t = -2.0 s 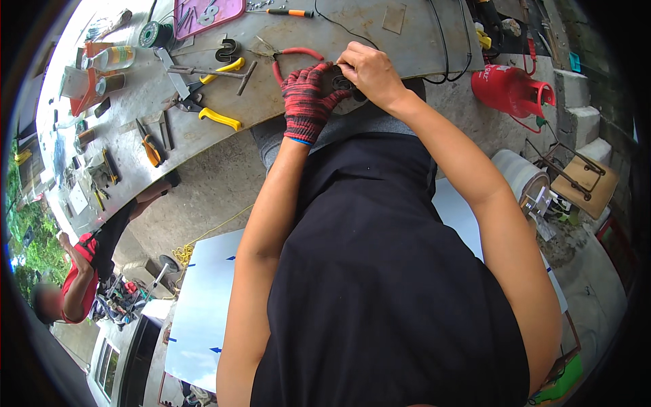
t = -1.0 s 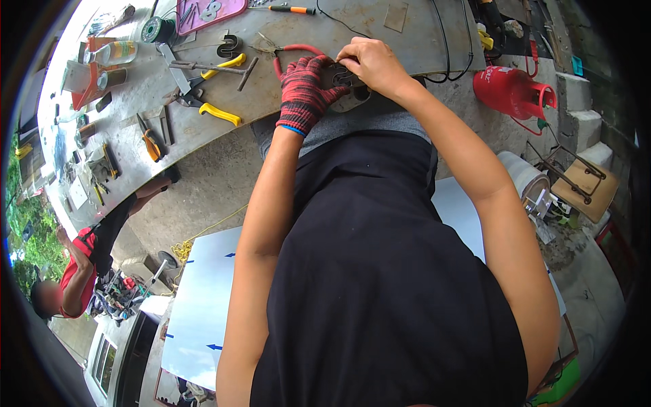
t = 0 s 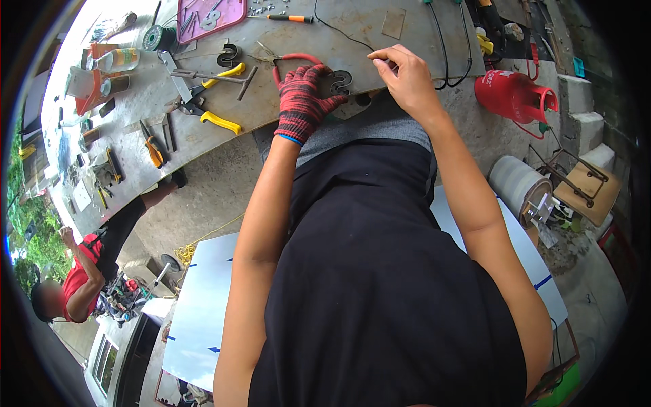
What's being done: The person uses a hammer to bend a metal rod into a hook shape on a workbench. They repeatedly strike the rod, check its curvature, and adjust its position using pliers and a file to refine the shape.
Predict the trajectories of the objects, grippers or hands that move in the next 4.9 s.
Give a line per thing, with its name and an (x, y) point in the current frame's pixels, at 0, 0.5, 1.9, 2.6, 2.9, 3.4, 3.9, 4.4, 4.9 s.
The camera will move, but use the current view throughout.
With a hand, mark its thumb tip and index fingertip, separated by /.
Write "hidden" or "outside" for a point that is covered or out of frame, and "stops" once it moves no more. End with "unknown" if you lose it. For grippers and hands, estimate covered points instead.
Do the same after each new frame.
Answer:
right hand: (379, 61)/(374, 57) (379, 49)/(376, 45) (368, 24)/(368, 21) (343, 6)/(341, 3) outside outside outside outside outside

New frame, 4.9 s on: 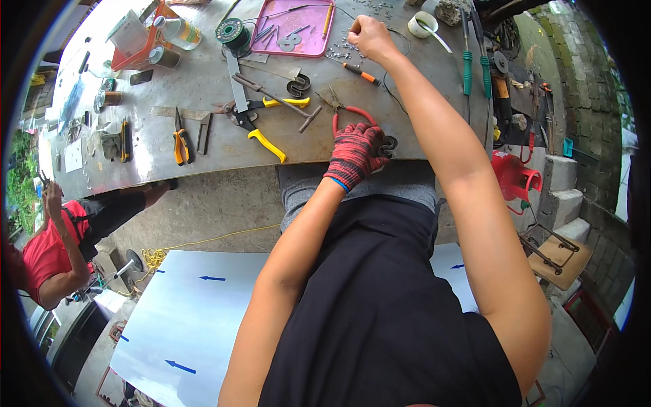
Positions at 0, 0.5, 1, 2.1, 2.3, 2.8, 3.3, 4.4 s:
right hand: (348, 36)/(352, 33) (386, 78)/(390, 74) (385, 73)/(385, 67) (388, 73)/(388, 67) (389, 78)/(390, 71) (394, 105)/(394, 98) (393, 140)/(394, 130) (434, 113)/(436, 108)

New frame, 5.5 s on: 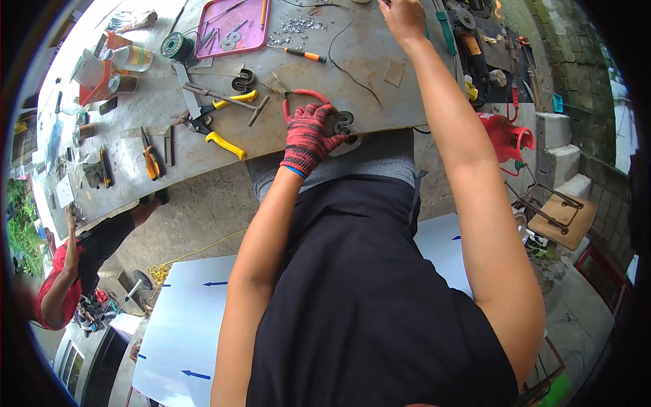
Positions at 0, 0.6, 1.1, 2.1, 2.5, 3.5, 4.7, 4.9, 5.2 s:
right hand: (383, 1)/outside outside (403, 4)/(405, 1) (390, 128)/(387, 123) (394, 133)/(392, 127) (388, 128)/(388, 123) (378, 130)/(374, 123) stops

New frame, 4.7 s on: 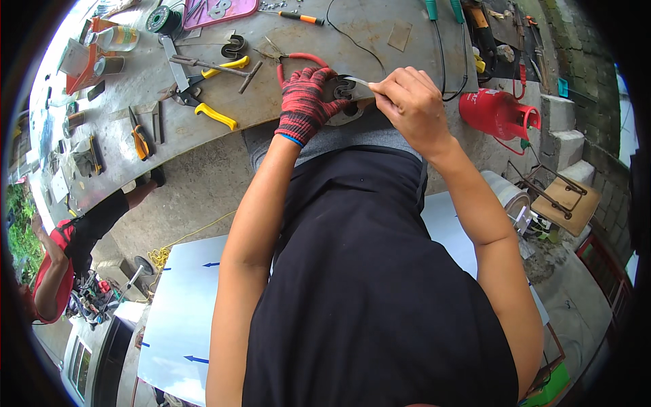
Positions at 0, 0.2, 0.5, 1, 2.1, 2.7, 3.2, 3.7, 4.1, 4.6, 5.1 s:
thin white applicator strip: (357, 80) (357, 81) (358, 81) hidden outside outside outside hidden hidden hidden hidden
wooden-handled soldering iron: (520, 33) (520, 33) (520, 33) (520, 33) (520, 33) (520, 33) (521, 26) (527, 8) (412, 85) (393, 88) (391, 87)
S-shaped metal workpiece: (344, 89) (343, 88) (342, 89) (342, 89) (320, 105) (304, 122) (307, 119) (334, 100) (341, 88) stops
left hand: (343, 104)/(330, 74) (344, 105)/(330, 74) (343, 104)/(330, 75) (341, 106)/(328, 75) (325, 124)/(309, 90) (312, 141)/(291, 110) (316, 138)/(293, 108) (333, 115)/(321, 83) (342, 104)/(328, 74) stops
right hand: (381, 94)/(378, 86) (380, 94)/(376, 86) (383, 94)/(379, 87) (437, 34)/(438, 26) outside (515, 42)/(525, 42) (518, 40)/(524, 40) (525, 37)/(527, 30) (451, 107)/(436, 81) (437, 101)/(416, 79) (433, 101)/(412, 80)

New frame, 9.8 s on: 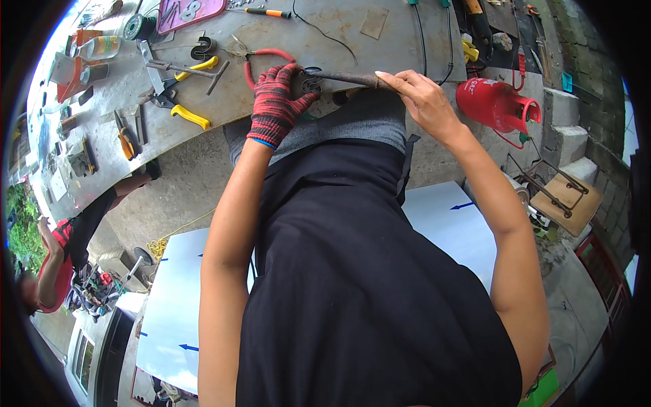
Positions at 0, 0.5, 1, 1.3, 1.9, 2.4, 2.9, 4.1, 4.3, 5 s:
wooden-handled soldering iron: (356, 79) (358, 78) (419, 51) (425, 50) (454, 40) (533, 32) (522, 19) (515, 15) (515, 15) (520, 7)
S-shaped metal workpiece: (309, 81) (309, 81) (306, 83) (305, 84) (300, 90) (290, 98) (277, 113) (278, 115) (279, 115) (290, 107)
right hand: (402, 91)/(380, 72) (407, 91)/(385, 71) (437, 91)/(438, 63) (435, 94)/(441, 69) (453, 77)/(463, 57) (523, 48)/(533, 45) (519, 33)/(526, 29) (512, 29)/(519, 27) (509, 28)/(520, 28) (517, 29)/(525, 30)

